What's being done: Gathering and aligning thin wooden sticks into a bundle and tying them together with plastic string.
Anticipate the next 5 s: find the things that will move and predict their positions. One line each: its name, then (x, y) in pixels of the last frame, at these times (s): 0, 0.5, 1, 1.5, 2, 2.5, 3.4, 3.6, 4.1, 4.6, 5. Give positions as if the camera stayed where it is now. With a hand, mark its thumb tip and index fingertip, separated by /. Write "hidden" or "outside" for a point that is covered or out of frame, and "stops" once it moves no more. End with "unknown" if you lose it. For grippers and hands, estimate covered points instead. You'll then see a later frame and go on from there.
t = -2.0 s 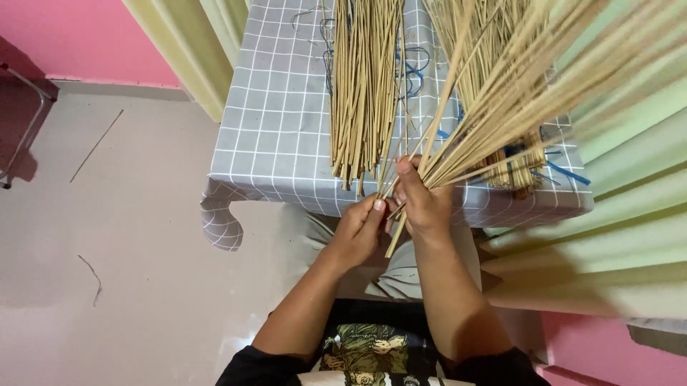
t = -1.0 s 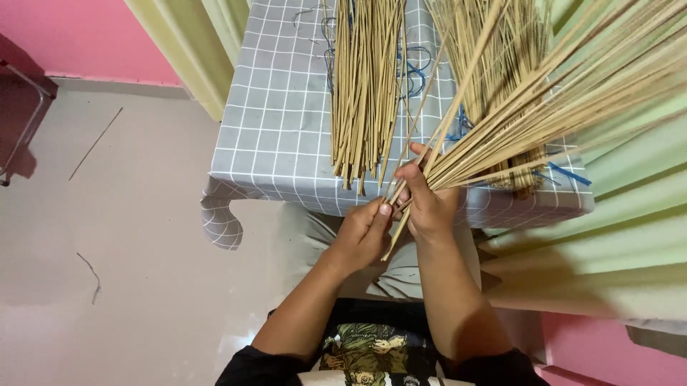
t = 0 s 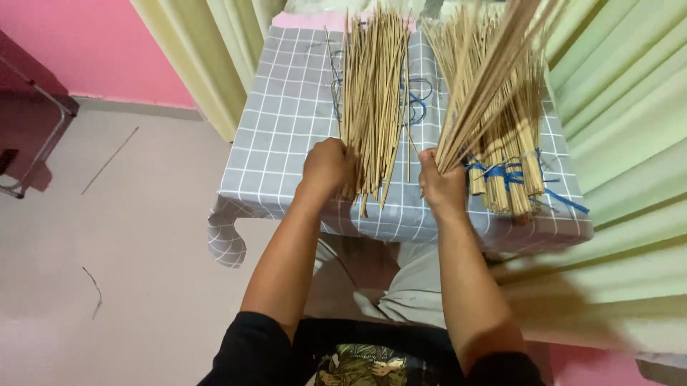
bundle of thin wooden sticks: (488, 75) (520, 101) (513, 106) (512, 109) (513, 111) (508, 113) (476, 131) (476, 128) (536, 128) (554, 123) (582, 165)
single thin wooden stick: hidden (352, 85) (321, 63) (300, 114) (293, 109) (342, 194) (371, 202) (371, 202) (371, 202) (371, 202) (404, 206)
single thin wooden stick: hidden hidden (348, 92) (362, 108) (389, 125) (389, 125) (402, 144) (406, 141) (394, 166) (427, 169) (436, 168)
left hand: (353, 156)/(344, 165) (325, 152)/(323, 144) (294, 139)/(295, 132) (332, 170)/(321, 168) (297, 135)/(286, 132) (354, 157)/(357, 152) (353, 152)/(352, 140) (368, 166)/(364, 156) (376, 203)/(352, 183) (368, 204)/(356, 204) (433, 218)/(389, 180)
right hand: (427, 153)/(421, 161) (444, 148)/(438, 156) (441, 148)/(435, 156) (443, 150)/(436, 155) (444, 151)/(438, 156) (417, 166)/(409, 165) (417, 179)/(418, 171) (421, 180)/(421, 164) (471, 152)/(466, 154) (494, 141)/(497, 119) (515, 180)/(515, 169)

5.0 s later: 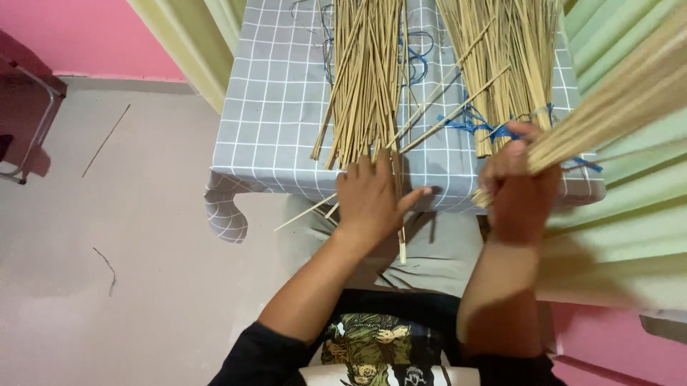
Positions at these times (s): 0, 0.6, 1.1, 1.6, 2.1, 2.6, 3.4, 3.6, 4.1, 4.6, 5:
bundle of thin wooden sticks: (590, 118) (570, 105) (531, 89) (514, 82) (599, 86) (574, 88) (478, 97) (470, 93) (497, 99) (547, 145) (586, 86)
single thin wooden stick: (398, 177) (372, 120) (347, 69) (341, 84) (334, 99) (419, 136) (390, 131) (391, 138) (327, 125) hidden hidden
single thin wooden stick: (429, 133) (399, 113) (409, 129) (421, 149) (526, 105) (498, 101) (416, 142) (411, 155) hidden hidden hidden
single thin wooden stick: (399, 134) (399, 134) (399, 134) (399, 134) (399, 134) (399, 134) (399, 134) (399, 134) (399, 134) (399, 134) (373, 157)
left hand: (429, 187)/(381, 150) (352, 164)/(347, 156) (335, 146)/(331, 139) (370, 198)/(370, 169) (333, 187)/(346, 192) (408, 227)/(404, 225) (373, 203)/(398, 227) (374, 204)/(398, 227) (351, 195)/(376, 212) (383, 212)/(375, 200) (320, 219)/(317, 219)
right hand: (515, 141)/(516, 128) (490, 151)/(480, 139) (452, 154)/(444, 144) (426, 140)/(423, 133) (528, 107)/(530, 73) (488, 118)/(495, 86) (401, 179)/(394, 169) (392, 183)/(386, 171) (417, 173)/(409, 174) (446, 163)/(432, 145) (513, 92)/(507, 100)

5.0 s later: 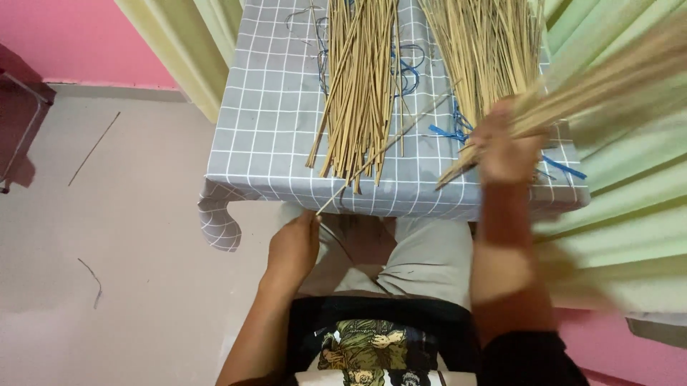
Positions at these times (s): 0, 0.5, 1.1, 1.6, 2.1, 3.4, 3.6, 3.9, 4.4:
bundle of thin wooden sticks: (574, 96) (528, 92) (407, 113) (442, 119) (438, 117) (176, 197) (171, 211) (204, 215) (214, 158)
single thin wooden stick: (370, 161) (358, 163) (350, 224) (390, 208) (380, 214) hidden hidden hidden hidden
left hand: (317, 221)/(314, 222) (306, 225)/(316, 217) (278, 184)/(287, 178) (314, 187)/(307, 156) (385, 222)/(390, 218) (264, 192)/(287, 228) (229, 193)/(261, 225) (302, 204)/(319, 233) (348, 198)/(335, 215)
right hand: (505, 101)/(500, 108) (458, 128)/(455, 134) (410, 249)/(384, 203) (400, 248)/(397, 254) (377, 243)/(387, 240) (439, 210)/(414, 193) (482, 208)/(441, 190) (400, 222)/(372, 214) (366, 241)/(372, 240)

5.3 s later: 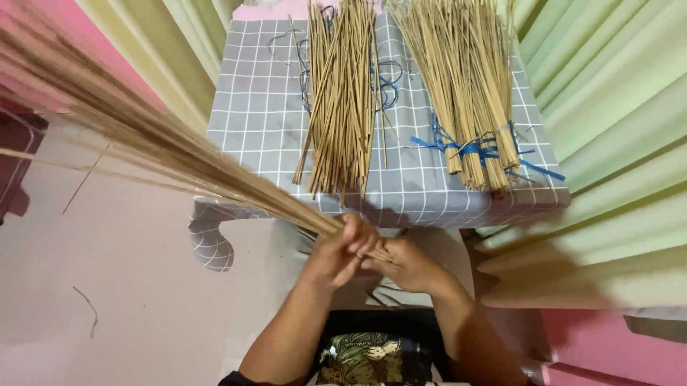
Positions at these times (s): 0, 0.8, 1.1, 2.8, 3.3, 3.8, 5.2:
bundle of thin wooden sticks: (199, 161) (319, 140) (293, 146) (203, 140) (205, 139) (220, 128) (215, 119)
blue plastic string: (386, 88) (386, 88) (386, 88) hidden hidden (477, 23) (380, 155)
left hand: (352, 218)/(347, 243) (365, 250)/(330, 194) (355, 246)/(377, 249) (286, 116)/(283, 118) (288, 114)/(284, 120) (286, 94)/(273, 108) (258, 73)/(270, 115)
right hand: (364, 266)/(383, 269) (361, 268)/(376, 284) (352, 281)/(348, 285) unknown

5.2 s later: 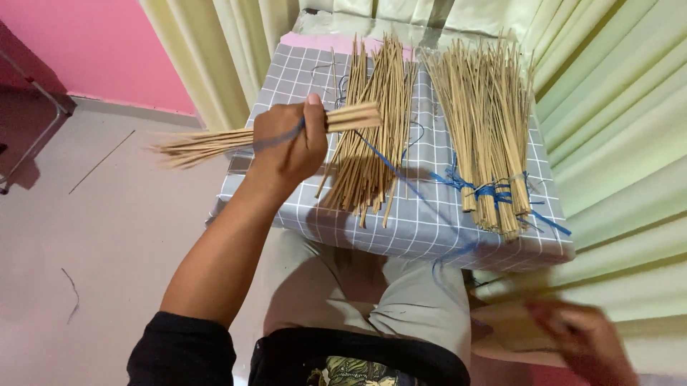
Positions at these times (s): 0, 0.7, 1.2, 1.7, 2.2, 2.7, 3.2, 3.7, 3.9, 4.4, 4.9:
bundle of thin wooden sticks: (263, 133) (248, 121) (277, 116) (281, 156) (276, 107) (292, 123) (306, 168) (300, 173) (256, 140) (262, 145) (239, 143)
blue plastic string: (413, 191) (405, 187) (289, 139) (416, 174) (367, 199) (390, 152) (389, 208) (388, 215) (377, 194) (374, 198) (364, 191)
left hand: (314, 98)/(313, 137) (380, 182)/(355, 184) (338, 104)/(341, 130) (384, 211)/(366, 207) (376, 119)/(356, 140) (385, 123)/(371, 149) (391, 172)/(373, 198) (384, 191)/(368, 201) (374, 177)/(354, 184) (378, 170)/(359, 180) (360, 176)/(344, 182)

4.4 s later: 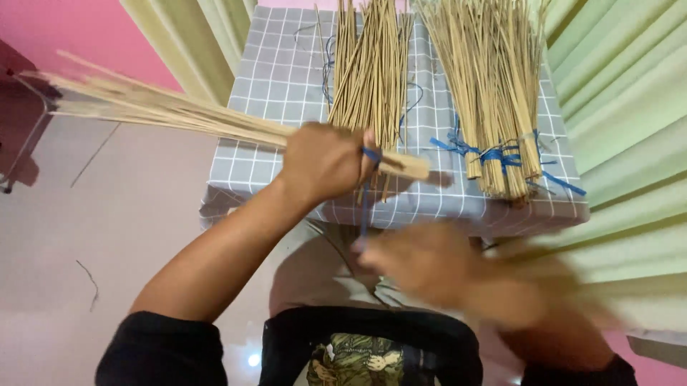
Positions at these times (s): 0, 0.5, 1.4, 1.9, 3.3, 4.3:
bundle of thin wooden sticks: (242, 127) (218, 126) (227, 185) (256, 169) (433, 125) (415, 146)
blue plastic string: (369, 172) (356, 166) (349, 209) (367, 193) (436, 219) (422, 206)
left hand: (368, 141)/(350, 154) (351, 150)/(335, 158) (342, 182)/(327, 197) (364, 179)/(345, 193) (422, 216)/(427, 196) (420, 211)/(413, 226)
right hand: (403, 247)/(390, 230) (394, 244)/(390, 250) (345, 273)/(331, 274) (359, 245)/(354, 239) (450, 231)/(434, 204) (423, 214)/(416, 202)

